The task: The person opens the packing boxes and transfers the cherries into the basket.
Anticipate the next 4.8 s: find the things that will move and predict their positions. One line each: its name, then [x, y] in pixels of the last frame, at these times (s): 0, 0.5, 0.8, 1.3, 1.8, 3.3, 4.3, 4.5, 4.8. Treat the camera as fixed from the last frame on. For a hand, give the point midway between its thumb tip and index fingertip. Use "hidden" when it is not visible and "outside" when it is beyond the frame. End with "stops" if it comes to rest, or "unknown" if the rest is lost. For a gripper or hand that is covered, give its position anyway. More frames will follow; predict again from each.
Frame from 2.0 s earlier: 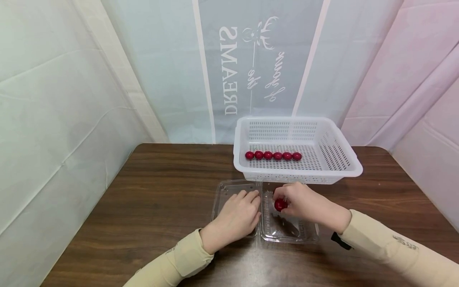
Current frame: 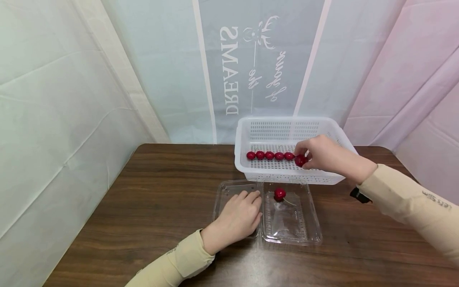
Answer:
red cherry: [301, 161] [302, 153] [303, 149] [300, 146] [297, 145] [303, 150] [306, 153] stops
right hand: [306, 165] [308, 157] [308, 154] [306, 149] [304, 147] [309, 151] [312, 155] stops

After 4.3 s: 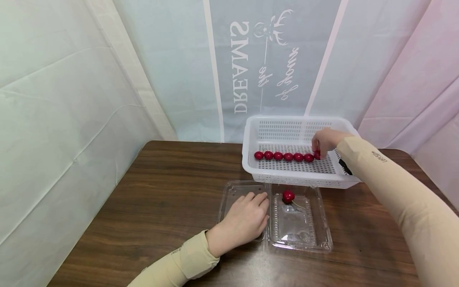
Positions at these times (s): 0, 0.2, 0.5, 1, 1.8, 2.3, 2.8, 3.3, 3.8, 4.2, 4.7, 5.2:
right hand: [324, 157] [324, 157] [324, 158] [324, 159] [322, 149] [323, 145] [320, 150] [318, 156] [316, 166] [315, 177] [305, 195] [300, 203]

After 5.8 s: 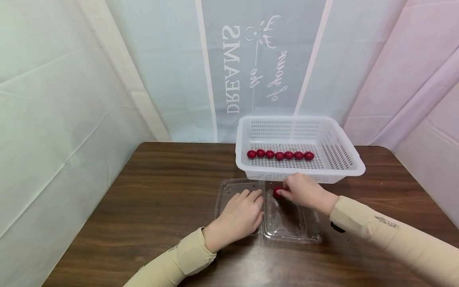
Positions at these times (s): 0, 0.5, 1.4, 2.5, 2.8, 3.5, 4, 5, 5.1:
red cherry: [278, 192] [277, 190] [280, 196] [285, 203] [288, 203] [292, 200] [295, 194] [304, 177] [304, 175]
right hand: [288, 196] [283, 195] [286, 201] [291, 206] [292, 207] [296, 204] [299, 200] [307, 182] [308, 181]

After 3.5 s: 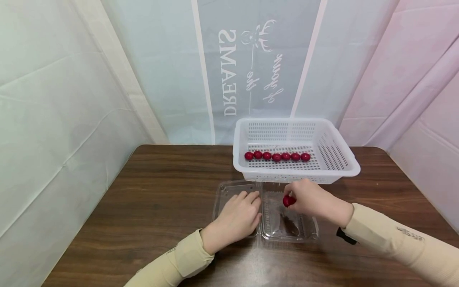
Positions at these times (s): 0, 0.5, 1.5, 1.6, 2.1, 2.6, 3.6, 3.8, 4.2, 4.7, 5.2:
red cherry: [288, 200] [291, 194] [300, 178] [300, 176] [303, 167] [305, 160] [303, 149] [302, 148] [303, 147] stops
right hand: [293, 205] [295, 201] [303, 183] [304, 181] [307, 172] [310, 164] [310, 153] [310, 152] [310, 151] [312, 147] [315, 149]

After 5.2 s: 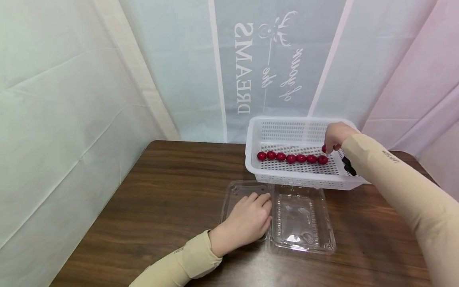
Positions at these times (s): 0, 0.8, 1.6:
red cherry: [324, 148] [330, 156] [330, 160]
right hand: [334, 152] [340, 158] [340, 162]

